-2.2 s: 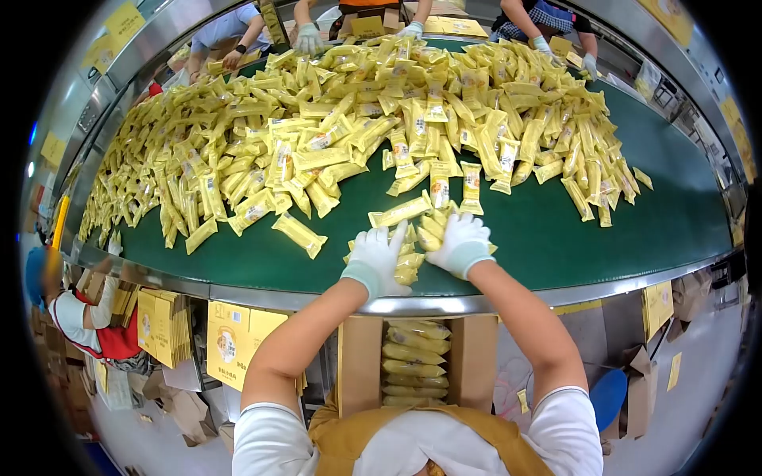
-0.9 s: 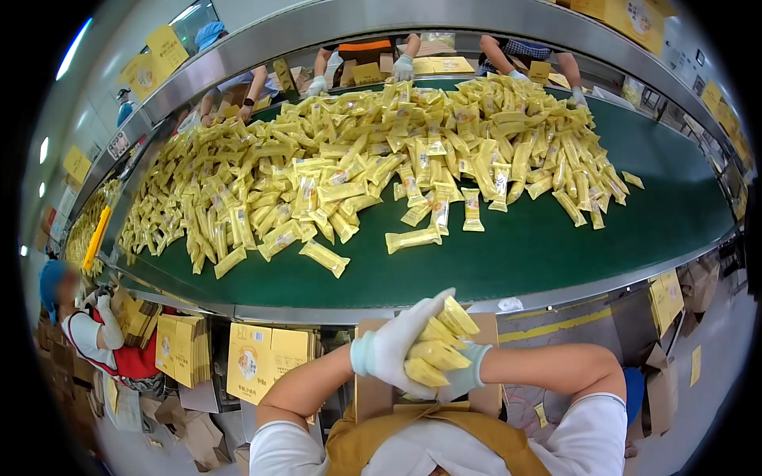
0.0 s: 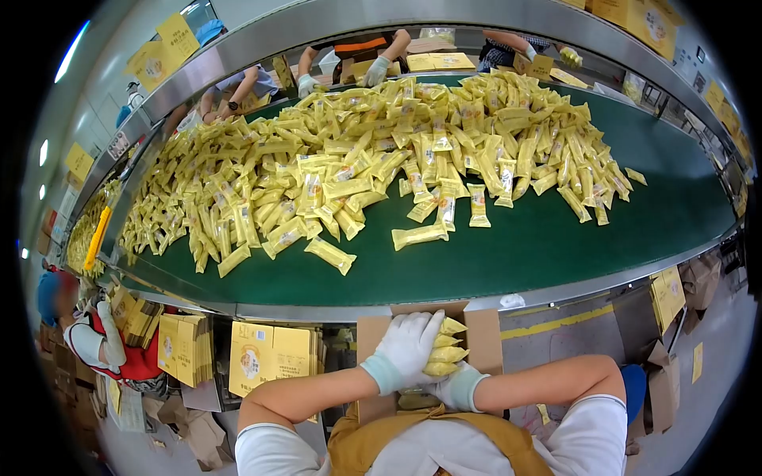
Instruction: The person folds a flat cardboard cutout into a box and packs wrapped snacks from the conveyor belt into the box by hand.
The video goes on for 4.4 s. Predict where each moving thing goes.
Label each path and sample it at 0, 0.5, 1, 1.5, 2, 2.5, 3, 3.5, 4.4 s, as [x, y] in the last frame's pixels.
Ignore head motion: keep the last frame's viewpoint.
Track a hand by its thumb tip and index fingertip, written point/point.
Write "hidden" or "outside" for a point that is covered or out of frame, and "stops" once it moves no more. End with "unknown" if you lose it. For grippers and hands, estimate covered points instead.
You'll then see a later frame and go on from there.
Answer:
bunch of yellow wrapped snacks: [441, 346] [437, 348] [430, 344] [410, 336] stops
bunch of yellow wrapped snacks: [419, 399] [415, 398] [413, 381] [413, 381] [413, 381] [413, 381] [413, 381] [413, 381] hidden
bunch of yellow wrapped snacks: hidden hidden hidden [322, 244] [350, 267] [446, 282] [389, 265] [383, 263] [356, 294]
bunch of yellow wrapped snacks: hidden hidden hidden [440, 203] [459, 237] [465, 228] [452, 245] [454, 258] [385, 388]
left hand: [441, 373]/[439, 310] [433, 359]/[438, 314] [411, 371]/[433, 333] [375, 259]/[345, 234] [357, 283]/[348, 258] [428, 284]/[440, 268] [384, 278]/[381, 252] [378, 282]/[370, 245] [359, 334]/[346, 264]
right hand: [422, 389]/[410, 370] [441, 394]/[428, 380] [443, 386]/[435, 378] [429, 213]/[444, 185] [466, 271]/[456, 255] [469, 243]/[477, 224] [452, 261]/[462, 229] [454, 294]/[468, 245] [394, 400]/[387, 396]

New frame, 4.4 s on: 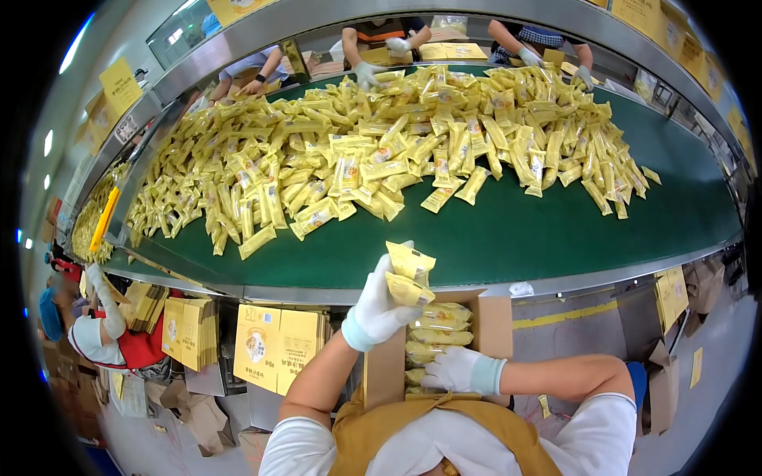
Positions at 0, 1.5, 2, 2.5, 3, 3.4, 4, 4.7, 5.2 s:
yellow cardboard box: [438, 349] [438, 349] [438, 349] [438, 349] [438, 349] [438, 349] [409, 359] [382, 199] outside
bunch of yellow wrapped snacks: [408, 275] [428, 322] [422, 317] [418, 316] [418, 316] [418, 316] [418, 316] hidden hidden
yellow wrapped snack: [442, 195] [442, 195] [442, 189] [475, 253] [408, 340] [414, 335] [421, 348] hidden hidden
left hand: [424, 315]/[404, 244] [429, 341]/[439, 318] [437, 360]/[443, 326] [421, 361]/[430, 345] [411, 376]/[419, 362] [413, 368]/[415, 351] [324, 331]/[323, 313] [357, 272]/[319, 229] outside
right hand: [436, 384]/[428, 380] [579, 325]/[586, 314] [417, 207]/[430, 193] [479, 280]/[485, 253] [434, 348]/[423, 340] [435, 331]/[442, 328] [450, 311]/[448, 300] [488, 196]/[490, 213] outside

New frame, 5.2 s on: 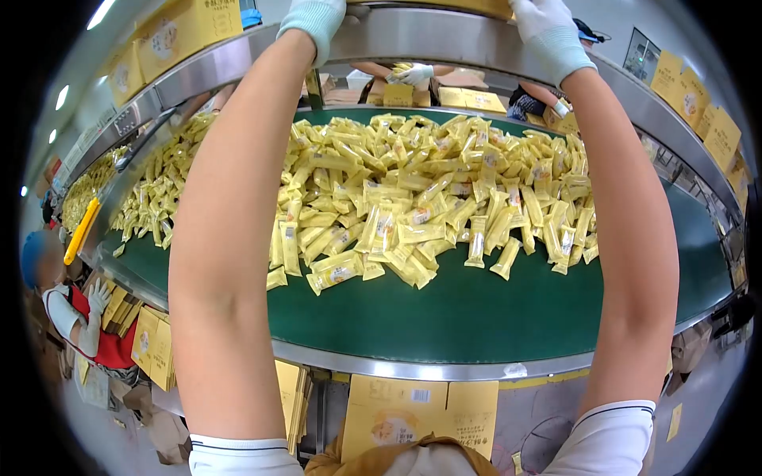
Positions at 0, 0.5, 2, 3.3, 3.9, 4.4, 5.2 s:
yellow cardboard box: [429, 6] [485, 8] hidden hidden hidden hidden hidden
yellow cardboard box: [421, 414] [421, 414] [492, 449] [409, 453] [409, 451] [424, 418] [386, 444]
left hand: outside [370, 351]/[391, 324] outside outside/[355, 467] [409, 464]/[417, 429] [392, 462]/[389, 390] [356, 427]/[341, 425]
right hand: outside [500, 329]/[484, 295] [557, 427]/[561, 403] [458, 472]/[467, 460] [433, 459]/[493, 395] [501, 397]/[491, 379] [409, 440]/[432, 398]

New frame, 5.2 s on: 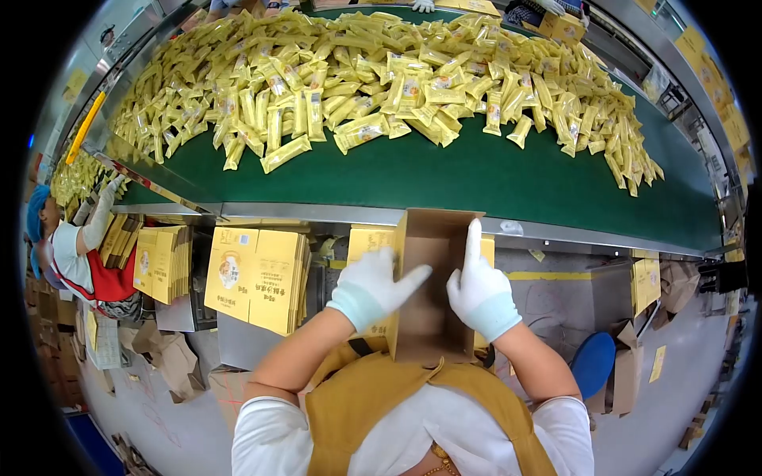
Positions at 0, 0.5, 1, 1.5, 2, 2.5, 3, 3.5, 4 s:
yellow cardboard box: [436, 286] [416, 275] [393, 263] stops
bunch of yellow wrapped snacks: hidden hidden [377, 117] [362, 153] [327, 158] [328, 154] [366, 154] [388, 157] [346, 169]
bunch of yellow wrapped snacks: hidden hidden [443, 112] [438, 144] [475, 183] [485, 180] [462, 190] [420, 147] [472, 173]
left hand: [406, 262]/[385, 269] [372, 264]/[370, 250] [399, 105]/[381, 86] [401, 160]/[397, 125] [353, 180]/[344, 143] [334, 171]/[322, 150] [369, 175]/[362, 145] [401, 172]/[387, 141] [354, 181]/[356, 152]
right hand: [459, 277]/[481, 222] [468, 274]/[478, 248] [448, 99]/[454, 85] [431, 148]/[450, 129] [474, 199]/[492, 158] [496, 195]/[488, 173] [476, 199]/[468, 182] [428, 146]/[420, 139] [483, 180]/[484, 162]

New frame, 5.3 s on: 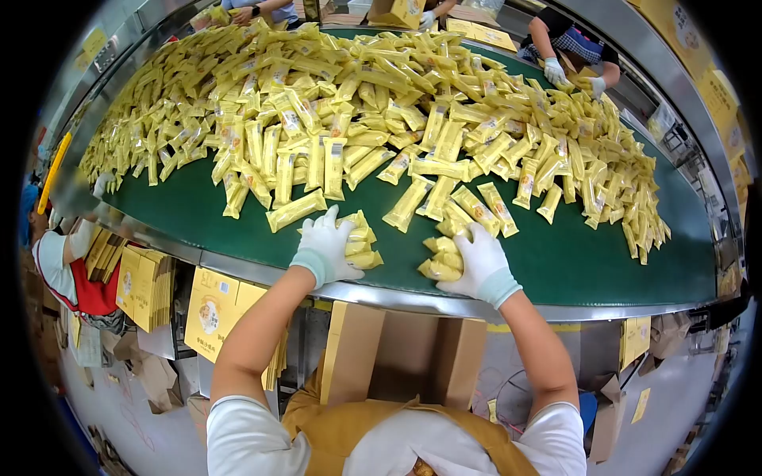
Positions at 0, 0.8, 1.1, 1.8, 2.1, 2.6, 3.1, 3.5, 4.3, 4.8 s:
bunch of yellow wrapped snacks: [355, 243] [323, 276] [374, 327] [416, 354] [414, 353] [390, 333] [369, 331] stops
bunch of yellow wrapped snacks: [446, 256] [399, 370] hidden hidden hidden [366, 385] [362, 374] stops
bunch of yellow wrapped snacks: hidden hidden hidden hidden hidden hidden [302, 182] [328, 199] [360, 252] [373, 200]
bunch of yellow wrapped snacks: hidden [473, 223] [473, 223] [473, 223] [473, 223] [473, 223] [471, 220] [452, 224] [461, 239] [410, 232]
left hand: [358, 273]/[347, 224] [322, 268]/[346, 242] [371, 379]/[386, 269] [413, 349]/[430, 322] [410, 347]/[422, 323] [388, 355]/[417, 319] [328, 191]/[311, 165] [358, 208]/[356, 175] [353, 269]/[363, 237] [372, 219]/[359, 199]
right hand: [441, 285]/[453, 242] [420, 371]/[417, 354] [395, 397]/[385, 361] [369, 388]/[367, 371] [366, 382]/[364, 371] [369, 387]/[369, 379] [484, 226]/[488, 210] [402, 228]/[420, 188] [465, 256]/[477, 230] [422, 225]/[412, 220]

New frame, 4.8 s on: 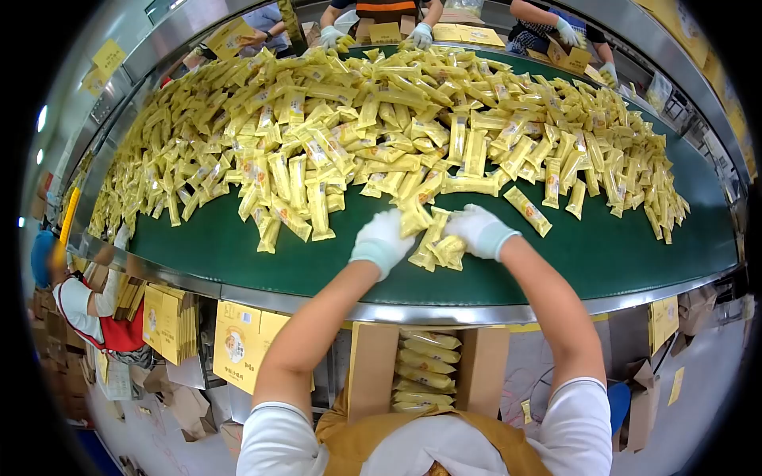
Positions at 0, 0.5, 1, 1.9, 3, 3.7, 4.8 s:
bunch of yellow wrapped snacks: [412, 221] [379, 243] [371, 239] [419, 253] [423, 376] [414, 359] [398, 346]
bunch of yellow wrapped snacks: [450, 248] [473, 260] [432, 252] [481, 272] [386, 409] [385, 410] [391, 387]
bunch of yellow wrapped snacks: hidden hidden hidden hidden hidden [376, 182] [367, 226]
left hand: [414, 240]/[398, 221] [386, 265]/[384, 226] [382, 262]/[365, 224] [418, 286]/[419, 222] [422, 393]/[433, 344] [404, 376]/[429, 333] [367, 270]/[364, 238]
right hand: [462, 239]/[452, 236] [472, 281]/[478, 242] [448, 277]/[434, 232] [477, 303]/[493, 263] [390, 415]/[374, 387] [405, 423]/[379, 403] [420, 254]/[428, 225]

